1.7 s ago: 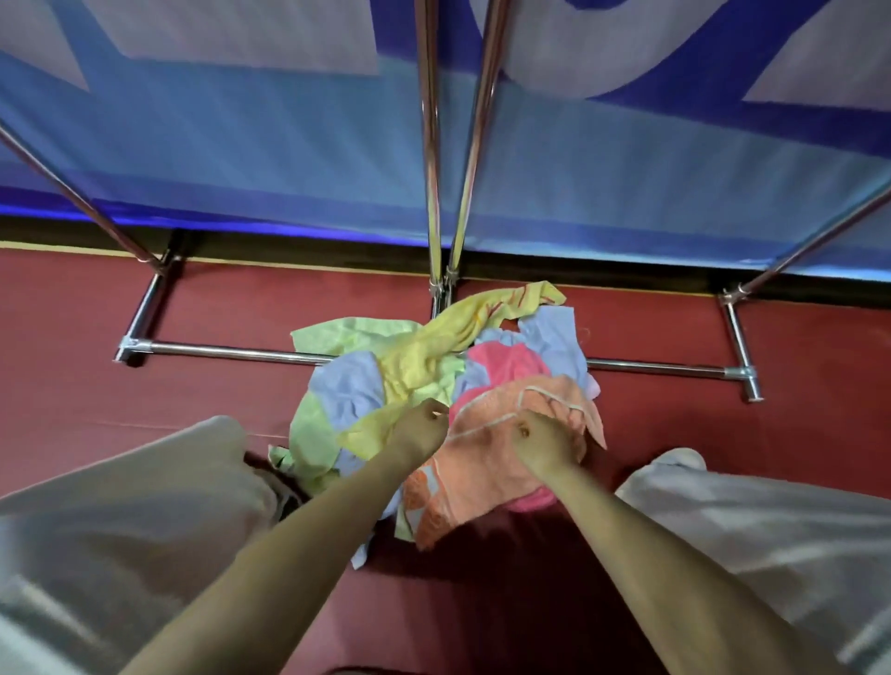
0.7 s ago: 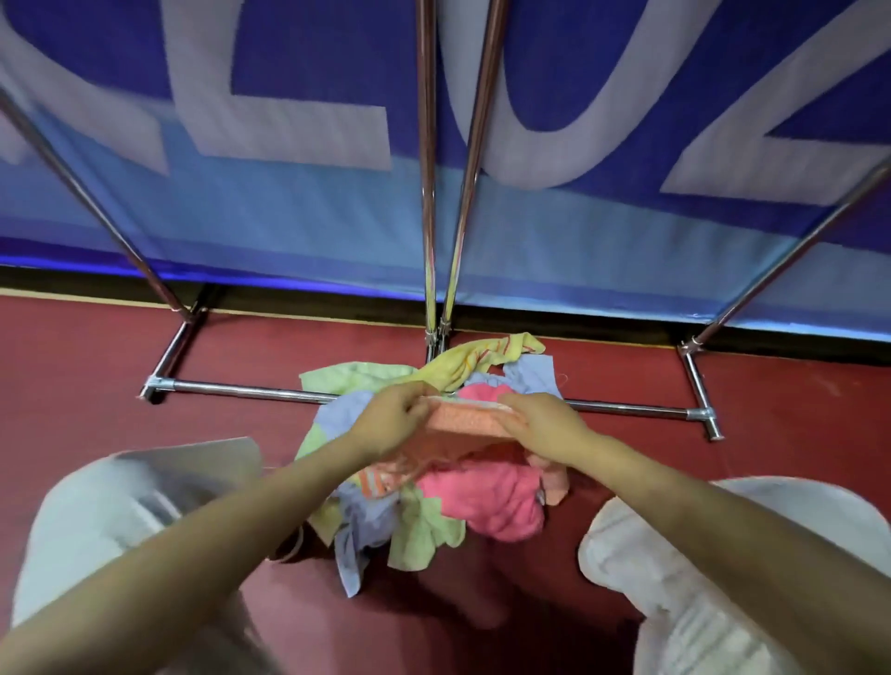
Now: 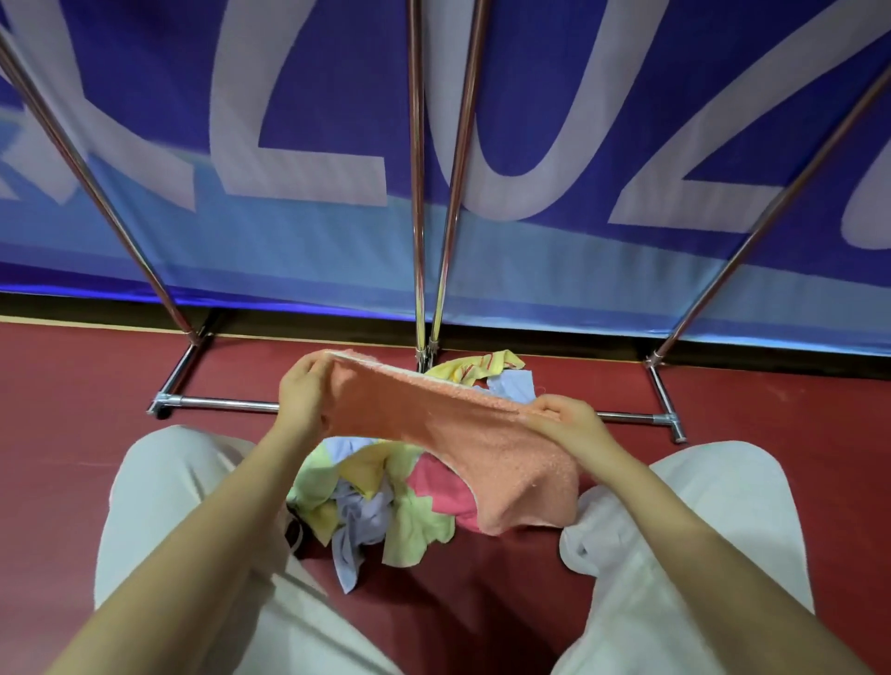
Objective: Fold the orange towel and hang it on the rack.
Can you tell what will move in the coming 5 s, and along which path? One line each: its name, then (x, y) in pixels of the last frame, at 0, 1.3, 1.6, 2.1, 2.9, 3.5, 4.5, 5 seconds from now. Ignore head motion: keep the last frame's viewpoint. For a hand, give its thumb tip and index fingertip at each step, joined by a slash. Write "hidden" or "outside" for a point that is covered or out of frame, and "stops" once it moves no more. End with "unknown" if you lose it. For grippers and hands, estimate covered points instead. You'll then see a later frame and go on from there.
orange towel: (466, 434) (464, 458) (450, 464) (441, 468) (448, 437) (408, 464) (456, 453) (484, 421)
left hand: (329, 359)/(344, 359) (442, 408)/(438, 425) (422, 405)/(431, 410) (346, 381)/(353, 389) (366, 394)/(370, 412) (413, 403)/(423, 421) (402, 435)/(373, 451) (377, 393)/(391, 389)
right hand: (516, 418)/(519, 423) (480, 413)/(478, 411) (472, 433)/(483, 445) (510, 451)/(521, 470) (526, 404)/(516, 393) (412, 443)/(405, 427) (531, 386)/(516, 392) (556, 398)/(541, 409)

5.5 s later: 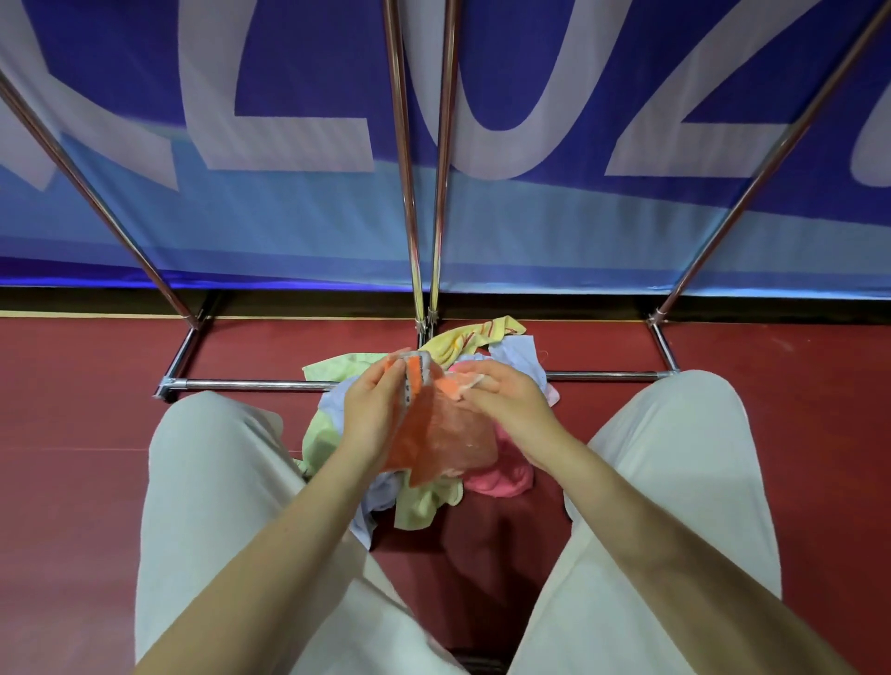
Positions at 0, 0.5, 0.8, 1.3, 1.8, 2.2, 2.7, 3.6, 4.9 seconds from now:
orange towel: (443, 429) (438, 432) (433, 441) (443, 436) (453, 437) (438, 448) (380, 448) (392, 424) (425, 398)
left hand: (405, 364)/(422, 358) (408, 367)/(429, 362) (404, 365)/(426, 361) (429, 355)/(445, 352) (432, 364)/(460, 375) (416, 359)/(435, 381) (272, 347)/(299, 354) (288, 354)/(302, 362) (280, 354)/(296, 365)
right hand: (461, 392)/(454, 372) (430, 376)/(426, 379) (428, 361)/(429, 373) (442, 347)/(428, 356) (442, 353)/(432, 358) (431, 370)/(432, 397) (450, 444)/(482, 460) (495, 409)/(501, 410) (539, 342)/(546, 345)

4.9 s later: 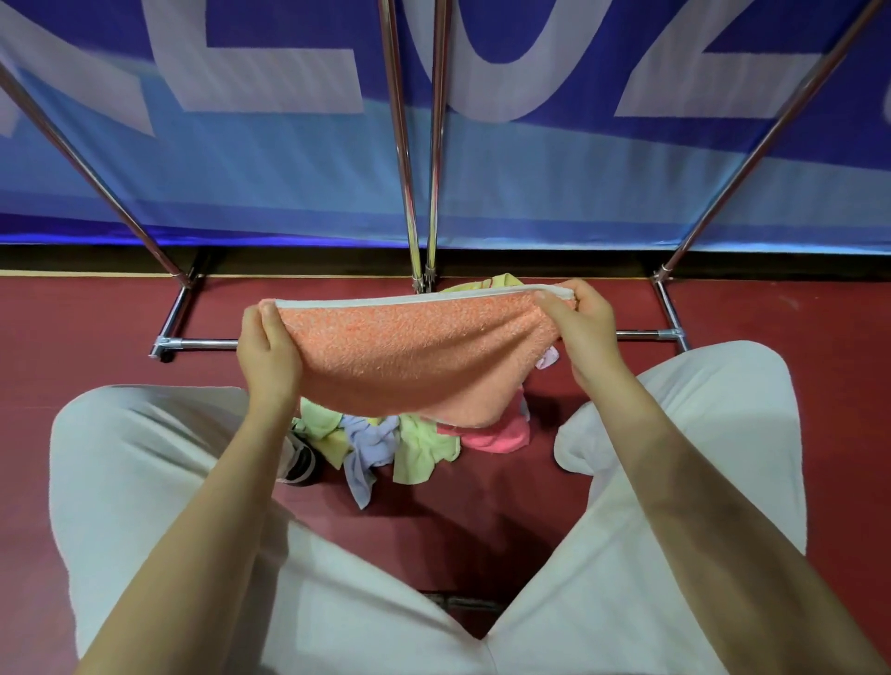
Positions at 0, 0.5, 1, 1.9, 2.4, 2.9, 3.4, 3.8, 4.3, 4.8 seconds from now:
orange towel: (418, 355) (414, 375) (418, 388) (423, 392) (428, 398) (427, 394) (417, 391) (398, 381) (412, 392) (425, 373)
left hand: (265, 309)/(284, 321) (271, 307)/(296, 317) (360, 321)/(381, 338) (392, 318)/(416, 326) (382, 316)/(413, 324) (398, 313)/(426, 314) (400, 312)/(402, 341) (358, 303)/(365, 336) (375, 326)/(383, 322) (361, 307)/(373, 328)
right hand: (537, 296)/(545, 299) (522, 294)/(524, 297) (456, 318)/(466, 339) (411, 314)/(405, 307) (413, 312)/(418, 313) (421, 306)/(424, 309) (424, 318)/(428, 327) (436, 352)/(444, 355) (459, 344)/(461, 329) (480, 312)/(481, 301)

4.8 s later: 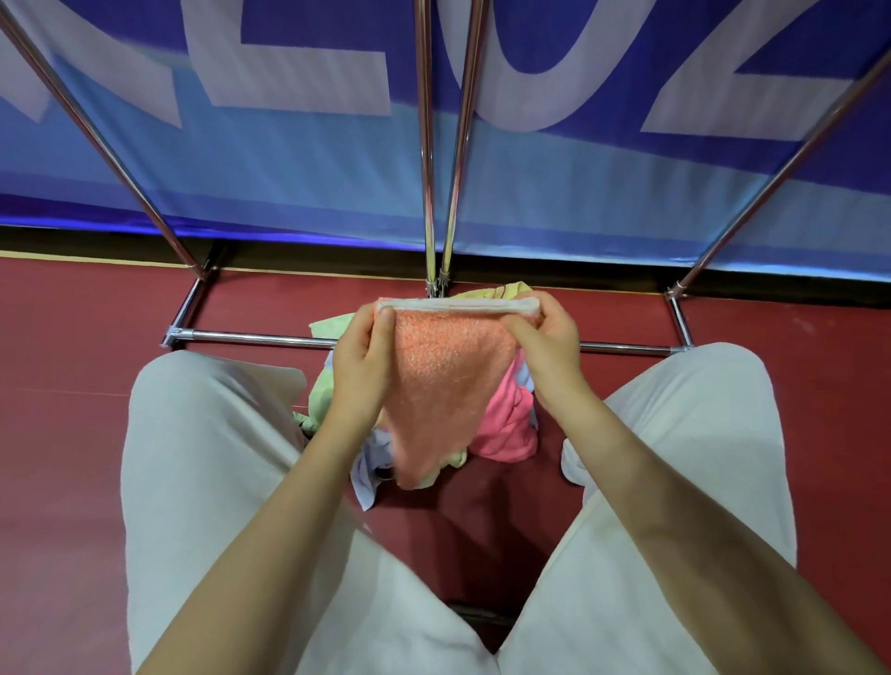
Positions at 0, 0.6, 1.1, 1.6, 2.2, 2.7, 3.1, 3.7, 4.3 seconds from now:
orange towel: (445, 379) (449, 391) (399, 355) (416, 359) (415, 362) (407, 371) (422, 380) (426, 392) (342, 368)
left hand: (386, 310)/(396, 331) (371, 305)/(390, 325) (340, 296)/(366, 311) (323, 309)/(354, 327) (350, 310)/(371, 310) (366, 309)/(389, 314) (389, 315)/(406, 329) (385, 312)/(404, 318) (255, 289)/(292, 285)
right hand: (503, 321)/(505, 309) (491, 297)/(497, 287) (428, 362)/(427, 354) (440, 329)/(453, 313) (434, 327)/(445, 336) (404, 339)/(395, 311) (423, 328)/(435, 300) (445, 324)/(436, 314) (416, 401)/(419, 418)

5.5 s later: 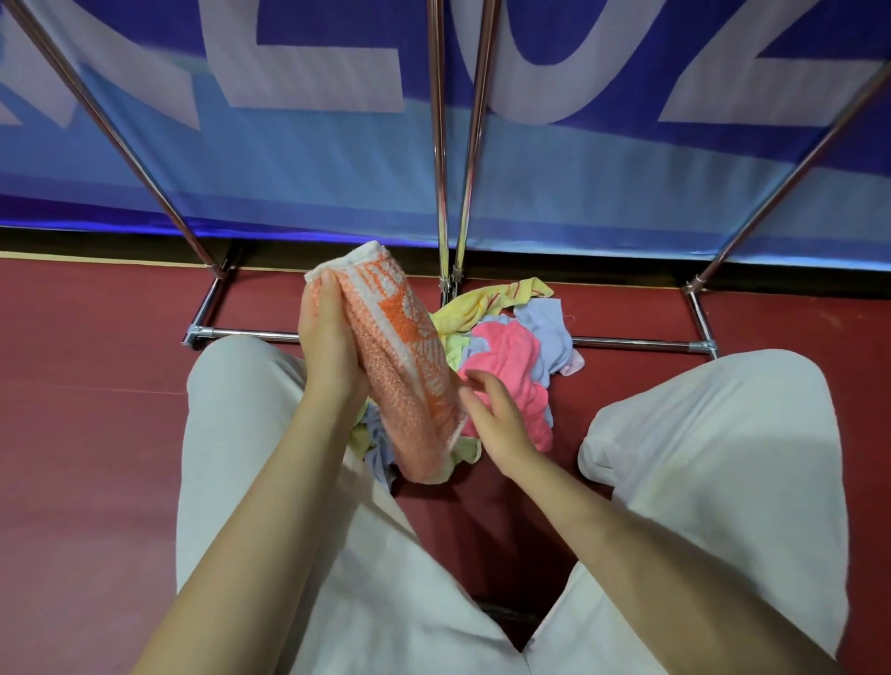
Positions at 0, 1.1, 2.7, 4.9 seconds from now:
orange towel: (400, 362) (436, 373) (268, 18) outside
left hand: (332, 271)/(357, 265) (380, 248)/(414, 279) outside outside
right hand: (458, 391)/(464, 373) (457, 362)/(445, 368) outside outside

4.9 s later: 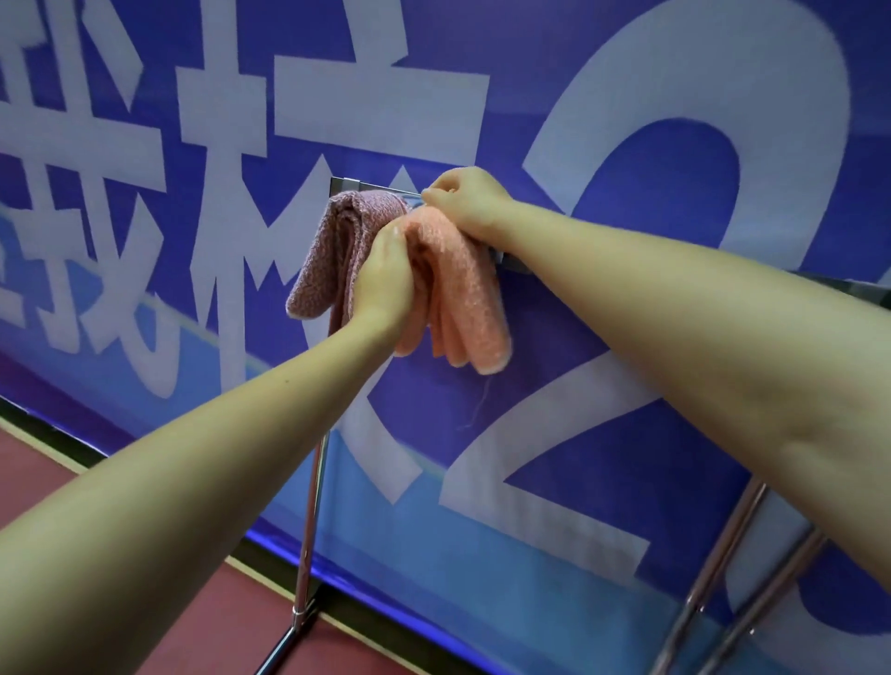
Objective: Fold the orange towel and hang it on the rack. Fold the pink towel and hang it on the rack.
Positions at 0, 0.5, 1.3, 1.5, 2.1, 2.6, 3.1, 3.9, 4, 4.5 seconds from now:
orange towel: (452, 285) (449, 296) (449, 294) (445, 293) (420, 307) (420, 307) hidden hidden hidden hidden
left hand: (407, 221)/(439, 222) (427, 220)/(447, 214) (423, 222)/(448, 227) (423, 204)/(449, 200) (722, 458)/(789, 500) outside outside outside outside outside
right hand: (425, 190)/(427, 202) (464, 234)/(466, 247) (454, 204)/(436, 204) (481, 201)/(463, 217) (766, 473)/(761, 518) outside outside outside outside outside

